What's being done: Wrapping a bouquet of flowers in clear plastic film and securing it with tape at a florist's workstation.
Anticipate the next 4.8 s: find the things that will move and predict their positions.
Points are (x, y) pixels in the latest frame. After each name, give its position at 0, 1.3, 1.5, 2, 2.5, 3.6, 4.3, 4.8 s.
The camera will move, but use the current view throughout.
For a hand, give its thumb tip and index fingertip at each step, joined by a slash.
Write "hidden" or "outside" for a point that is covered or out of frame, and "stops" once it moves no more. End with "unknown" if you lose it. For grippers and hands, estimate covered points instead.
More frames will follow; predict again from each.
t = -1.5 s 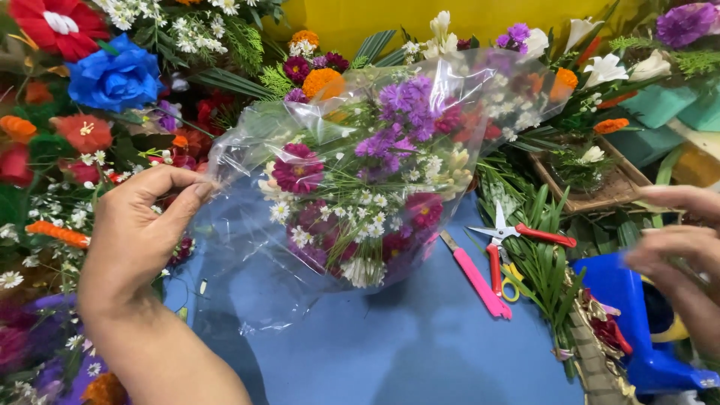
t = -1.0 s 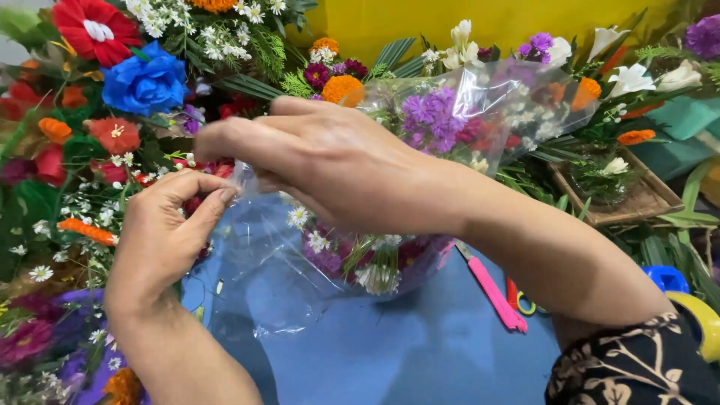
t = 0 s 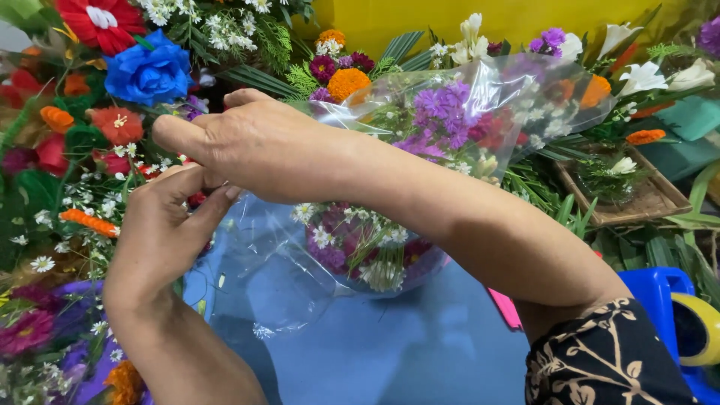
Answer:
left hand: (233, 189)/(240, 180) (235, 187)/(239, 195) (234, 189)/(239, 189) (238, 191)/(238, 188) (234, 186)/(228, 180) (236, 187)/(233, 175) (234, 187)/(232, 178) (230, 186)/(226, 190)
right hand: (232, 157)/(197, 160) (252, 154)/(241, 171) (243, 147)/(231, 158) (261, 153)/(234, 168) (249, 152)/(231, 162) (249, 165)/(243, 178) (249, 151)/(251, 166) (241, 163)/(245, 175)

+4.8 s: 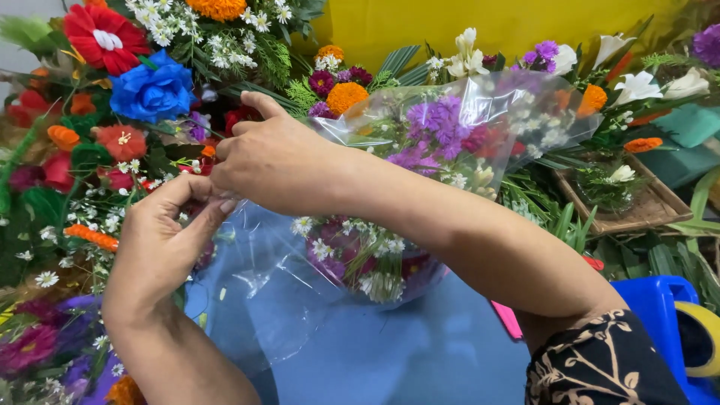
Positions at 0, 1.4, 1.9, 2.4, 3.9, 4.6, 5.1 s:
bouquet of purple, magenta and white flowers: (390, 200) (390, 200) (390, 200) (397, 196) (390, 191) (357, 190) (356, 189)
clear plastic film: (335, 216) (333, 205) (353, 199) (350, 199) (344, 196) (322, 193) (321, 193)
left hand: (230, 201)/(226, 204) (249, 226)/(247, 216) (255, 230)/(253, 224) (250, 233)/(248, 228) (247, 234)/(246, 230) (231, 229)/(229, 228) (231, 233)/(229, 231)
right hand: (241, 178)/(245, 189) (347, 146)/(332, 114) (505, 205)/(498, 183) (463, 214)/(455, 207) (439, 233)/(428, 222) (411, 232)/(412, 217) (432, 214)/(425, 207)

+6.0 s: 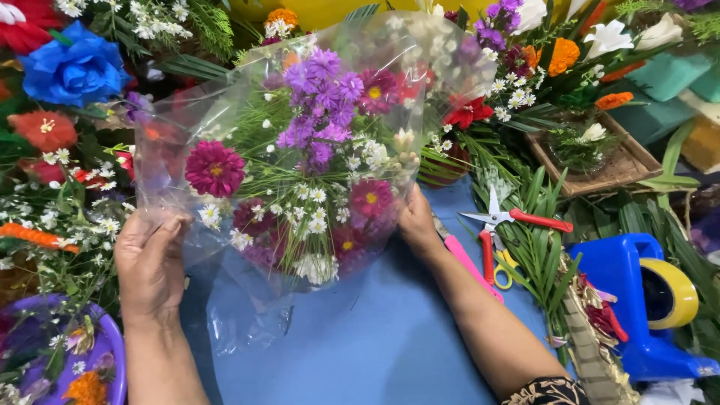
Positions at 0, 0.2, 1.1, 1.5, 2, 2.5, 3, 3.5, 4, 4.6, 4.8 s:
bouquet of purple, magenta and white flowers: (308, 166) (309, 165) (312, 164) (312, 161) (315, 161) (324, 157) (317, 158) (323, 156) (317, 155) (311, 157) (311, 158)
clear plastic film: (272, 172) (273, 171) (268, 171) (264, 170) (260, 171) (255, 171) (271, 176) (265, 173) (256, 173) stops
left hand: (176, 221)/(173, 218) (174, 221)/(172, 217) (162, 224)/(159, 222) (146, 219)/(141, 220) (144, 224)/(131, 223) (86, 251)/(104, 181) (143, 220)/(159, 217) (179, 251)/(171, 231) (98, 315)/(112, 291) (248, 298)/(255, 290) (245, 279)/(240, 253)
right hand: (386, 193)/(391, 171) (396, 188)/(394, 172) (412, 184)/(402, 184) (387, 198)/(391, 179) (378, 201)/(384, 177) (400, 192)/(400, 183) (325, 327)/(325, 321) (282, 310)/(297, 310) (271, 305)/(260, 264) (270, 302)/(253, 273) (273, 301)/(253, 272)

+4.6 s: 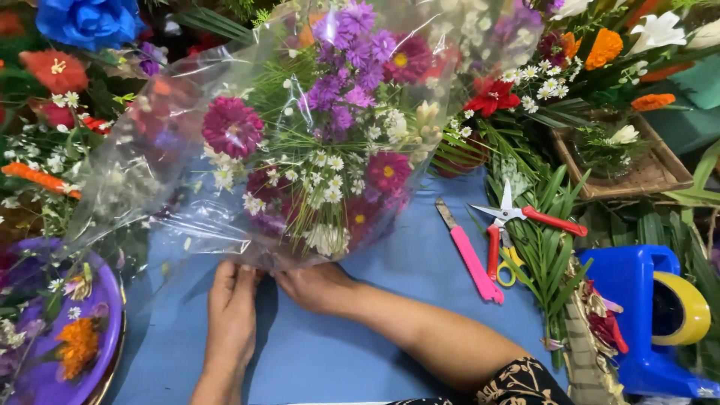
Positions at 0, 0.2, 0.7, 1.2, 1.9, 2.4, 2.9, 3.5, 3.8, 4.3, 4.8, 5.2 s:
left hand: (248, 265)/(256, 258) (247, 246)/(244, 219) (236, 218)/(239, 203) (231, 212)/(233, 199) (233, 210)/(233, 200) (188, 210)/(178, 209) (219, 213)/(190, 207) (204, 208)/(185, 204) (218, 215)/(207, 205) (210, 206)/(193, 197) (201, 217)/(199, 225) (212, 212)/(179, 207)
right hand: (270, 271)/(255, 241) (273, 271)/(256, 239) (254, 278)/(252, 271) (259, 278)/(238, 256) (263, 265)/(252, 253) (261, 272)/(255, 258) (263, 269)/(255, 249) (259, 269)/(253, 242) (260, 268)/(252, 238) (263, 266)/(255, 234) (260, 268)/(257, 250) (259, 268)/(256, 252)

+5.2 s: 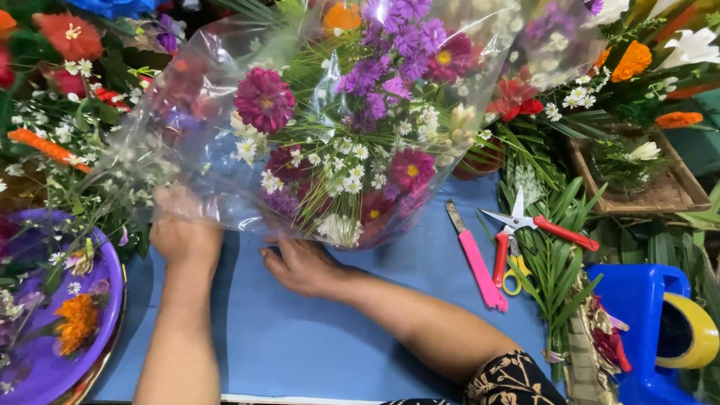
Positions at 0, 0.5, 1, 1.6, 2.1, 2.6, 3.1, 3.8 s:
left hand: (218, 197)/(185, 190) (212, 196)/(203, 198) (236, 222)/(227, 212) (258, 235)/(256, 227) (264, 234)/(259, 238) (258, 232)/(264, 229) (279, 233)/(271, 234) (282, 224)/(281, 225)
right hand: (264, 258)/(262, 241) (266, 258)/(266, 247) (266, 256)/(265, 243) (260, 248)/(259, 227) (253, 265)/(262, 235) (290, 286)/(283, 235) (305, 283)/(293, 262) (410, 201)/(412, 176)

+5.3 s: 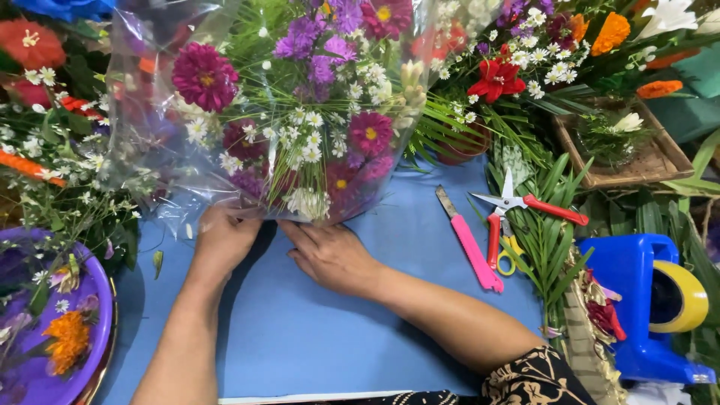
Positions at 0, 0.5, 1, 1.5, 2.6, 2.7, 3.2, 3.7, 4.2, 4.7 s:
left hand: (260, 206)/(260, 205) (271, 218)/(266, 196) (263, 197)/(261, 211) (265, 209)/(267, 216) stops
right hand: (288, 249)/(275, 218) (291, 247)/(283, 217) (296, 251)/(285, 230) (374, 316)/(367, 296) (684, 330)/(686, 337) (670, 334)/(681, 343) (688, 343)/(682, 354) (698, 349)/(692, 354) (700, 357)/(701, 361) (705, 372)/(698, 371)

